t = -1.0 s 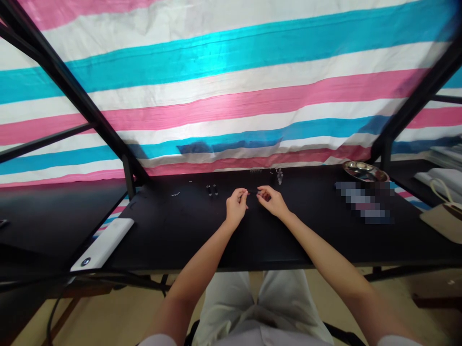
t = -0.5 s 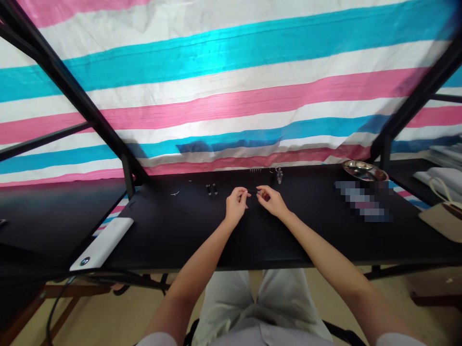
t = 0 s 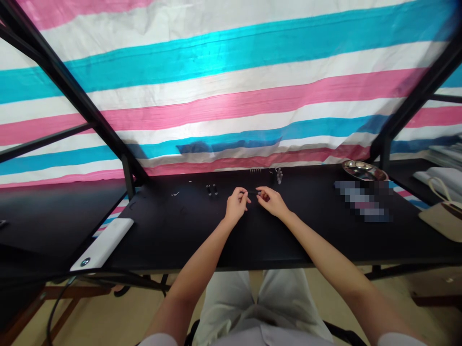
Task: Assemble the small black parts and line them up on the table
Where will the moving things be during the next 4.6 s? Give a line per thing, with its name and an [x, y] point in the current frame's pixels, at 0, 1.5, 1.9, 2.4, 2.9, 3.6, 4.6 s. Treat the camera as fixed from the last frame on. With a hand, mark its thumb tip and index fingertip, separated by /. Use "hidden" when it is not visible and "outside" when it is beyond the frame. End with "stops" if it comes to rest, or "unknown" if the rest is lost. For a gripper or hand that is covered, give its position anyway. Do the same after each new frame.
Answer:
small black cylinder with metal ends: [256, 194] [247, 192] [225, 188] stops
left hand: [248, 193]/[246, 194] [253, 195]/[250, 197] [230, 190]/[227, 191] [226, 193]/[223, 193] [224, 193]/[221, 193] [225, 195]/[222, 197] [272, 189]/[274, 173]
right hand: [259, 197]/[256, 190] [253, 201]/[249, 194] [256, 200]/[251, 193] [257, 199]/[253, 192] [256, 199]/[252, 196] [258, 198]/[253, 196] [277, 184]/[280, 182]

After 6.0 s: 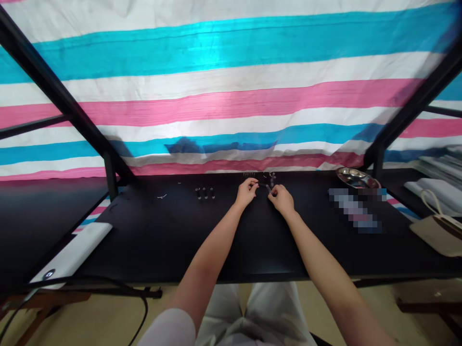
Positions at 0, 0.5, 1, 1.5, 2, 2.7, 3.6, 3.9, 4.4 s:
small black cylinder with metal ends: [270, 190] [269, 191] [265, 190] [261, 192] [241, 196] [219, 195] stops
left hand: [257, 185]/[257, 182] [261, 187]/[266, 183] [261, 189]/[266, 187] [258, 198]/[261, 193] [232, 210]/[236, 207] [221, 198]/[220, 196] [238, 211]/[237, 218] stops
right hand: [271, 194]/[272, 195] [271, 194]/[272, 195] [265, 192]/[266, 193] [263, 195]/[264, 195] [241, 201]/[242, 201] [223, 201]/[225, 201] [219, 200]/[221, 198] [240, 201]/[239, 199] [272, 188]/[275, 186]

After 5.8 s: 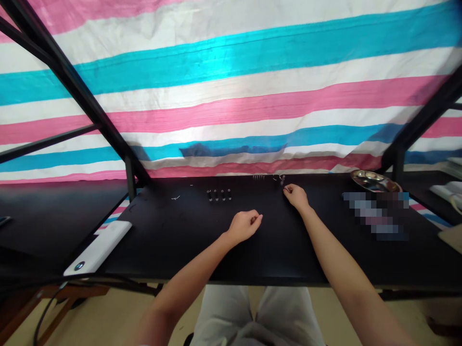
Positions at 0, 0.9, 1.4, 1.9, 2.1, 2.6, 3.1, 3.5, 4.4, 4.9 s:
small black cylinder with metal ends: [284, 188] [283, 187] [283, 186] [277, 184] [266, 186] [261, 193] [261, 193] [260, 196] stops
left hand: [261, 218]/[258, 224] [277, 187]/[277, 182] [265, 205]/[265, 203] [257, 205]/[255, 204] [253, 201]/[251, 201] [249, 197]/[247, 197] [250, 197]/[249, 200] [253, 200]/[253, 201] stops
right hand: [285, 190]/[285, 190] [284, 189]/[284, 190] [285, 188]/[284, 189] [277, 187]/[274, 185] [271, 190]/[269, 187] [269, 192]/[269, 192] [268, 192]/[269, 193] [266, 192]/[262, 191] [259, 210]/[256, 188] [258, 208]/[257, 186]

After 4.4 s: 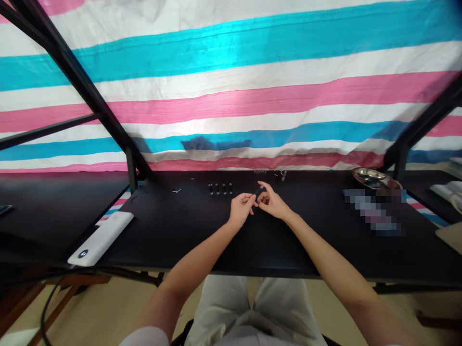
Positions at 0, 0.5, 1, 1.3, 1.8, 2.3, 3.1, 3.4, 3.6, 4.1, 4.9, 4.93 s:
small black cylinder with metal ends: [258, 192] [258, 192] [260, 191] [248, 192] [236, 188] stops
left hand: [256, 196]/[255, 198] [255, 195]/[253, 197] [257, 197]/[255, 203] [264, 207]/[262, 216] [264, 210]/[265, 217] stops
right hand: [259, 204]/[258, 182] [259, 202]/[258, 181] [261, 193]/[258, 188] [248, 195]/[246, 193] [235, 193]/[241, 194] [235, 194]/[243, 194] [245, 196]/[243, 191] [259, 194]/[257, 193] [271, 195]/[270, 195] [285, 187]/[286, 187] [277, 178]/[279, 179] [277, 178]/[279, 179]

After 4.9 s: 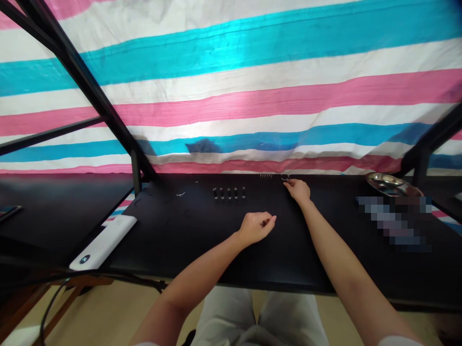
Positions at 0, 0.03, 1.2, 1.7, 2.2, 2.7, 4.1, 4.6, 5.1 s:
small black cylinder with metal ends: [287, 183] [287, 183] [261, 198] [263, 189] [261, 192] [258, 195] [249, 193] stops
left hand: [274, 219]/[272, 227] [274, 219]/[272, 227] [259, 198]/[258, 203] [253, 197]/[256, 200] [257, 199]/[259, 200] [259, 200]/[262, 202] [267, 208]/[269, 215] [268, 209]/[270, 217] [273, 221]/[273, 223]
right hand: [284, 183]/[287, 183] [285, 183]/[286, 183] [261, 196]/[256, 191] [268, 189]/[265, 179] [268, 187]/[264, 180] [264, 195]/[257, 188] [246, 198]/[253, 200] [248, 198]/[255, 200] [257, 202]/[256, 199]

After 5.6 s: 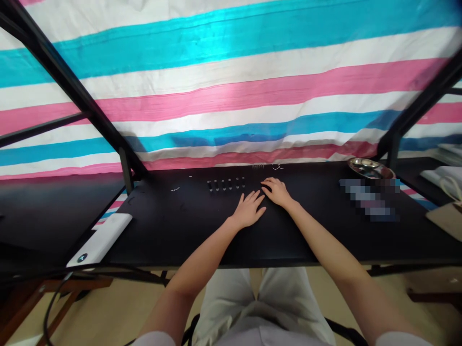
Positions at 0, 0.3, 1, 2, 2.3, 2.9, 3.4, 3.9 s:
right hand: [264, 188]/[261, 185] [303, 176]/[306, 168] [324, 182]/[336, 174] unknown

